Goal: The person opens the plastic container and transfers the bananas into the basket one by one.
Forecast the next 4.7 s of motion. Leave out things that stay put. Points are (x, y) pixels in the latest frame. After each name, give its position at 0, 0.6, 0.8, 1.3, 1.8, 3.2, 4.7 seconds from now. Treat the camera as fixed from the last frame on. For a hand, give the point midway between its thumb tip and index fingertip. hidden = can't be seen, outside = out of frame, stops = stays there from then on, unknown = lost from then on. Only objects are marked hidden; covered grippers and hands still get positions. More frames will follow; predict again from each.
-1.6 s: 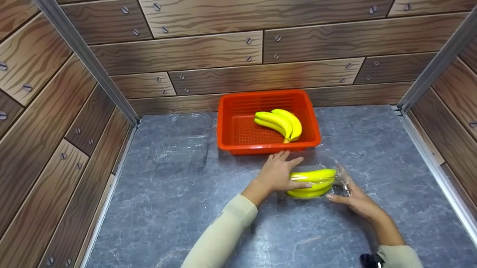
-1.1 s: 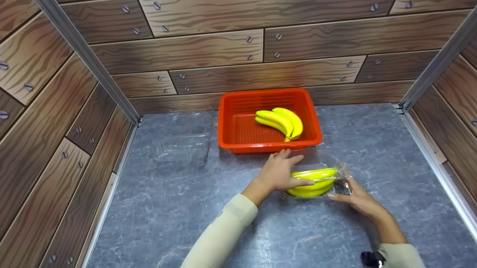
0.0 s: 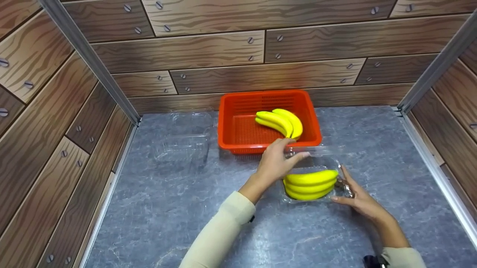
bunch of yellow bananas: (310, 185) (310, 185) (310, 185) (310, 185) (310, 185) (310, 185) (309, 197)
left hand: (307, 150) (290, 134) (288, 133) (288, 134) (284, 134) (305, 167) (315, 197)

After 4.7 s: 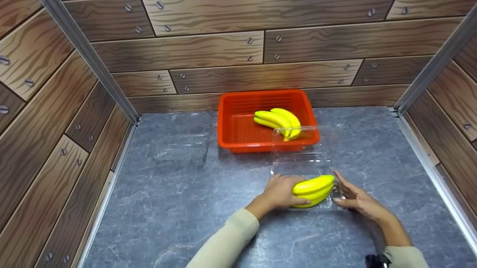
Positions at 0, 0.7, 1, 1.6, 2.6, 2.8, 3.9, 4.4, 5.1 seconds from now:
bunch of yellow bananas: (308, 192) (308, 192) (308, 192) (311, 187) (298, 169) (286, 166) (244, 126) (246, 124) (246, 115)
left hand: (313, 196) (314, 197) (314, 196) (315, 191) (299, 175) (290, 172) (246, 129) (245, 114) (252, 114)

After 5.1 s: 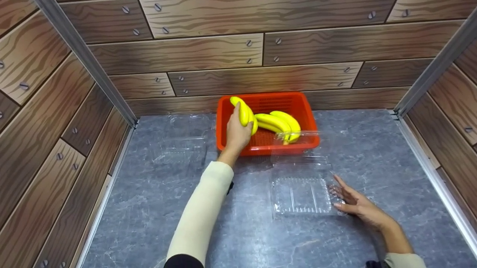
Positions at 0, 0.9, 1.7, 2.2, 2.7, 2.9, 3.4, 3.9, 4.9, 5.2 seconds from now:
clear plastic clamshell container: (306, 179) (305, 178) (305, 179) (305, 179) (305, 179) (304, 179) (314, 178) (329, 178) (349, 174) (349, 173)
bunch of yellow bananas: (245, 118) (246, 127) stops
left hand: (252, 117) (256, 130) (267, 146) (276, 170) (285, 172) (285, 173) (293, 172) (308, 169) (330, 165) (331, 164)
right hand: (339, 191) (338, 190) (338, 190) (337, 190) (335, 183) (333, 181) (343, 180) (358, 179) (377, 175) (378, 173)

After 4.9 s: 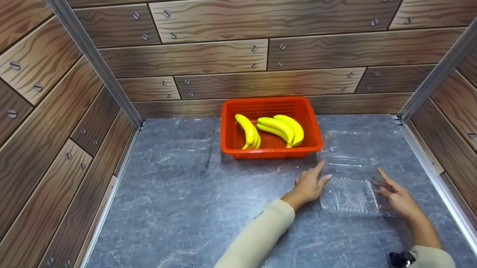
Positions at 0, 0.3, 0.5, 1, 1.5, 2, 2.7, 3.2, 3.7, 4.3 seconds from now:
clear plastic clamshell container: (352, 178) (352, 177) (353, 175) (353, 173) (354, 170) (353, 165) (348, 161) (347, 155) (345, 148) (345, 147)
right hand: (380, 179) (381, 177) (383, 177) (382, 174) (385, 172) (387, 168) (395, 171) (391, 176) (387, 166) (388, 161)

